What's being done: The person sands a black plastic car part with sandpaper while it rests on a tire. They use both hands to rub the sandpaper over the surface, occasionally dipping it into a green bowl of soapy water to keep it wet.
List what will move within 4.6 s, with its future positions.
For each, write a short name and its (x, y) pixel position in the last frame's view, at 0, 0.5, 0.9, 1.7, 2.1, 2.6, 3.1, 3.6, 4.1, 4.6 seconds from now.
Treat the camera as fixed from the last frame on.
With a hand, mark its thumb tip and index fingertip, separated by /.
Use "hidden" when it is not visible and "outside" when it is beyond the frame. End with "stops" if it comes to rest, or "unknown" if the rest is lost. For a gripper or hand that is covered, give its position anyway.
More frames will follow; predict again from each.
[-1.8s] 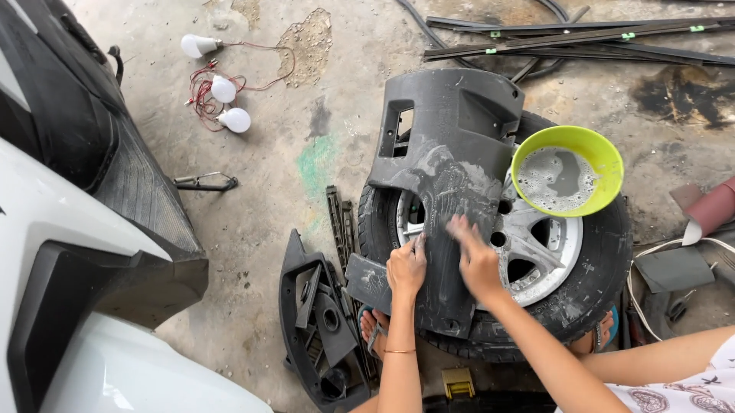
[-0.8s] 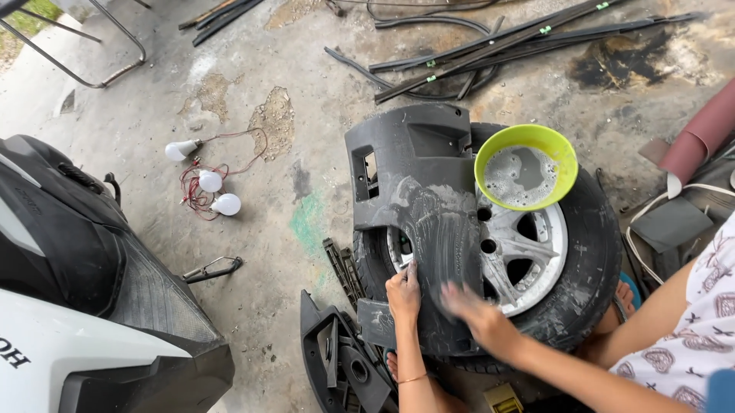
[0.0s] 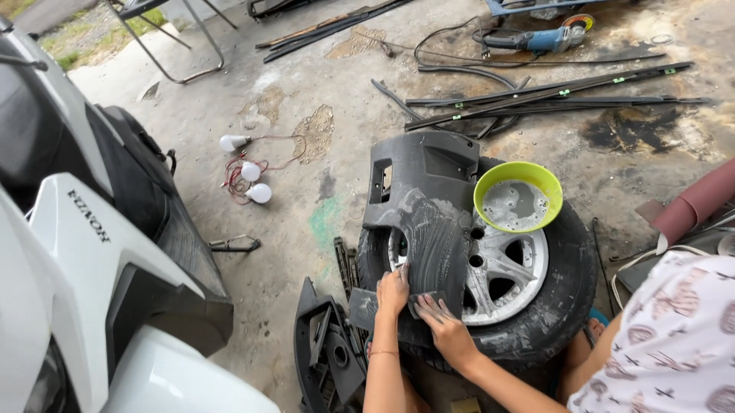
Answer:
small gray sandpaper piece: (426, 303) (425, 300) (429, 301) (432, 258) (424, 267) (444, 223) (424, 268) (419, 274) (428, 218) (412, 250)
left hand: (406, 266)/(408, 265) (401, 269)/(398, 275) (402, 271)/(400, 277) (411, 269)/(406, 273) (415, 274)/(405, 279) (410, 273)/(408, 274) (404, 277)/(404, 281) stops
right hand: (436, 318)/(416, 305) (438, 318)/(412, 300) (432, 317)/(414, 308) (445, 276)/(428, 261) (445, 282)/(420, 266) (453, 238)/(442, 226) (436, 283)/(415, 268) (436, 289)/(415, 277) (436, 229)/(422, 217) (426, 265)/(404, 253)

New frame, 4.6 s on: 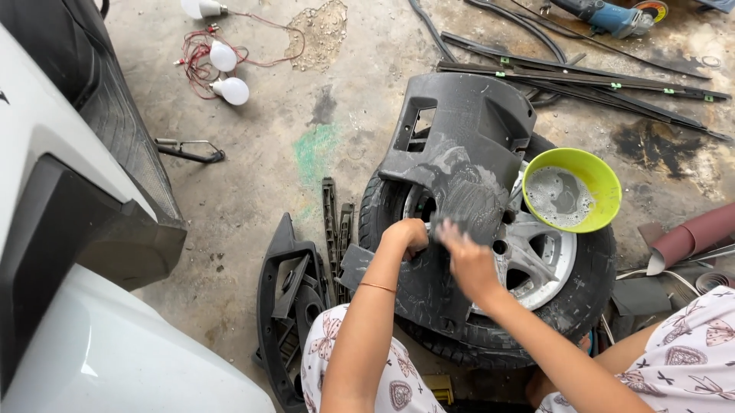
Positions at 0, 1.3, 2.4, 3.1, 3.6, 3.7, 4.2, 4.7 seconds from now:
small gray sandpaper piece: (444, 228) (468, 217) (447, 266) (442, 286) (440, 254) (469, 212) (437, 239) (423, 258)
left hand: (418, 245)/(417, 253) (413, 247)/(416, 251) (426, 251)/(417, 244) (426, 248)/(424, 236) (421, 245)/(424, 238) (421, 245)/(424, 235) (414, 237)/(420, 233) (386, 234)/(385, 234)
right hand: (455, 249)/(436, 229) (475, 230)/(461, 213) (472, 290)/(452, 265) (458, 308)/(434, 292) (468, 274)/(444, 254) (476, 230)/(463, 213) (454, 252)/(436, 237) (432, 276)/(414, 269)

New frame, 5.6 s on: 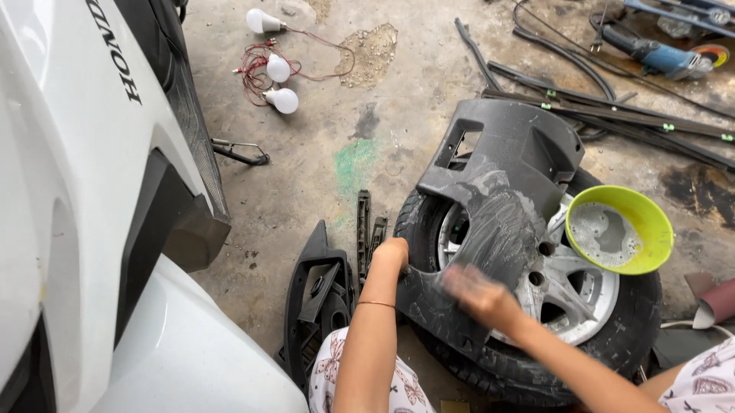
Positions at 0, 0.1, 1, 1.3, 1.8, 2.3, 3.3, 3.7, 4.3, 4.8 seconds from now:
small gray sandpaper piece: (455, 278) (479, 231) (465, 280) (506, 220) (502, 225) (486, 233) (441, 292) (472, 269) (506, 270) (532, 237)
left hand: (407, 268)/(399, 258) (396, 263)/(399, 263) (433, 275)/(434, 269) (432, 276)/(434, 271) (432, 273)/(434, 266) (435, 275)/(436, 267) (421, 264)/(430, 271) (452, 233)/(442, 232) (470, 239)/(457, 222) (464, 241)/(453, 226)
right hand: (468, 282)/(446, 273) (480, 244)/(475, 228) (464, 300)/(454, 281) (502, 238)/(500, 217) (494, 246)/(495, 221) (484, 248)/(480, 230) (447, 317)/(432, 300) (483, 287)/(471, 265) (504, 294)/(505, 264) (521, 253)/(529, 235)

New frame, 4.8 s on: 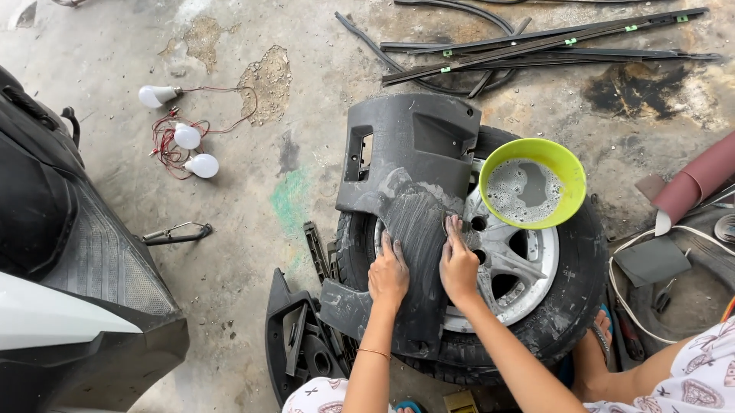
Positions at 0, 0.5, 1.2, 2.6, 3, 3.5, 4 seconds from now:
small gray sandpaper piece: (451, 223) (449, 251) (445, 255) (429, 314) (430, 322) (448, 290) (463, 223)
right hand: (448, 242)/(447, 222) (443, 272)/(441, 247) (437, 277)/(434, 252) (440, 339)/(424, 312) (431, 347)/(422, 320) (447, 313)/(442, 286) (458, 243)/(456, 221)

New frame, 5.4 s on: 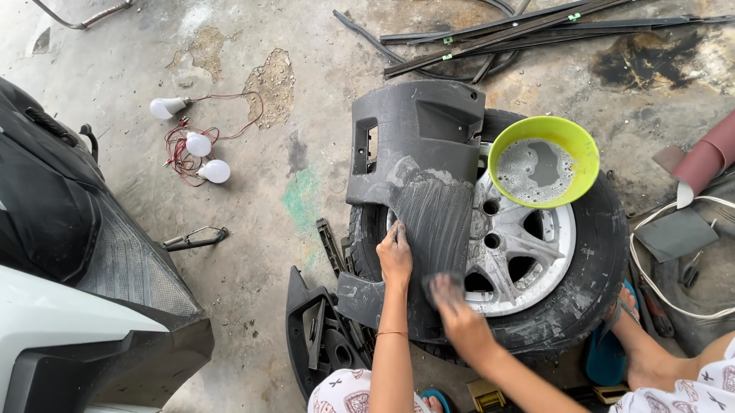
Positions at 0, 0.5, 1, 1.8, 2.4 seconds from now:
small gray sandpaper piece: (442, 287) (439, 296) (431, 294) (453, 195) (452, 238)
left hand: (400, 228)/(398, 221) (400, 225)/(401, 220) (401, 226)/(402, 221) (417, 224)/(401, 219) (432, 233)/(399, 223)
right hand: (464, 309)/(434, 285) (443, 316)/(430, 298) (436, 315)/(417, 298) (453, 210)/(445, 190) (457, 259)/(448, 234)

